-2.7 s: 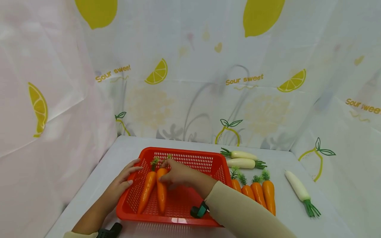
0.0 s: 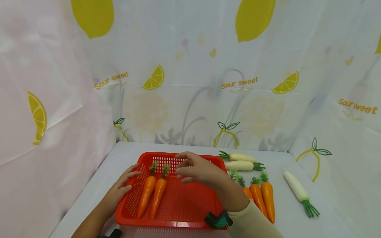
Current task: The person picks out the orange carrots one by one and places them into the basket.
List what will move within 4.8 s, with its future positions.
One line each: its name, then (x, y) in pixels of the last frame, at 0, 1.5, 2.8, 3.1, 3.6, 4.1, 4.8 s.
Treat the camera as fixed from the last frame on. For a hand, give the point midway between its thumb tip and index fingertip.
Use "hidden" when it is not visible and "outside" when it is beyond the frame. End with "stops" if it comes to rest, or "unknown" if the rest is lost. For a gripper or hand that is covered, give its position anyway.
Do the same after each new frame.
right hand: (172, 165) (228, 173) (251, 183) (254, 185) (258, 188) (264, 191) (263, 192)

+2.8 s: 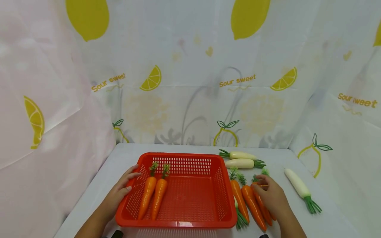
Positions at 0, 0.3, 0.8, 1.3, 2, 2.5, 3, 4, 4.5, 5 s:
orange toy carrot: (269, 195) (269, 195) (269, 197) (271, 197) (272, 199) (272, 198) (271, 198) (267, 194) (263, 190) (255, 191)
right hand: (251, 181) (255, 182) (259, 185) (265, 188) (264, 189) (265, 189) (265, 187) (264, 182) (262, 178) (252, 177)

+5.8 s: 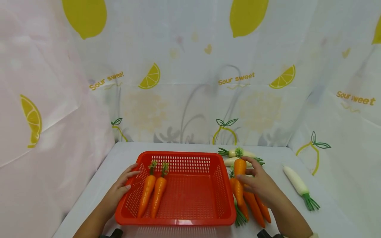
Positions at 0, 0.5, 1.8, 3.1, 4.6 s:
orange toy carrot: (239, 179) (228, 177) (196, 177) (178, 184) (171, 193)
right hand: (236, 166) (223, 164) (189, 165) (171, 174) (165, 185)

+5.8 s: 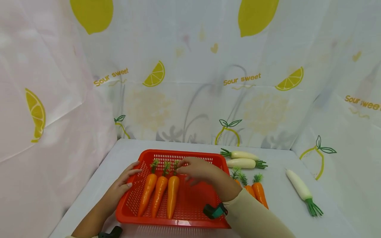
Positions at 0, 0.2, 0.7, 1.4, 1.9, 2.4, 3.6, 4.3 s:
right hand: (173, 172) (176, 170) (190, 166) (216, 165) (229, 168) (242, 171) (252, 186) (253, 188)

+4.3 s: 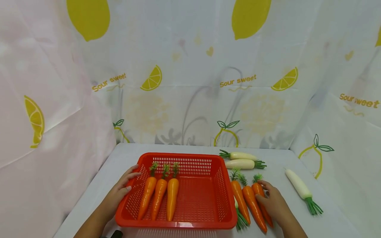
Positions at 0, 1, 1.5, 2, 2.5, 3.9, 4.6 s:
darker orange toy carrot: (262, 202) (262, 201) (263, 201) (262, 200) (262, 199) (256, 194) (250, 192)
right hand: (253, 188) (253, 188) (254, 187) (255, 186) (257, 185) (252, 179) (245, 175)

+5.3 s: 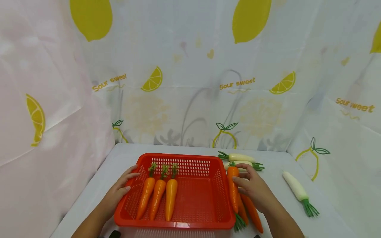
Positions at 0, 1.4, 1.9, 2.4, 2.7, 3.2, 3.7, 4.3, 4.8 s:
darker orange toy carrot: (233, 186) (210, 178) (203, 177) (195, 177) (189, 176) (183, 184) (180, 190) (178, 195) (181, 200)
right hand: (230, 171) (206, 165) (197, 163) (189, 164) (185, 163) (178, 170) (175, 178) (171, 184) (173, 189)

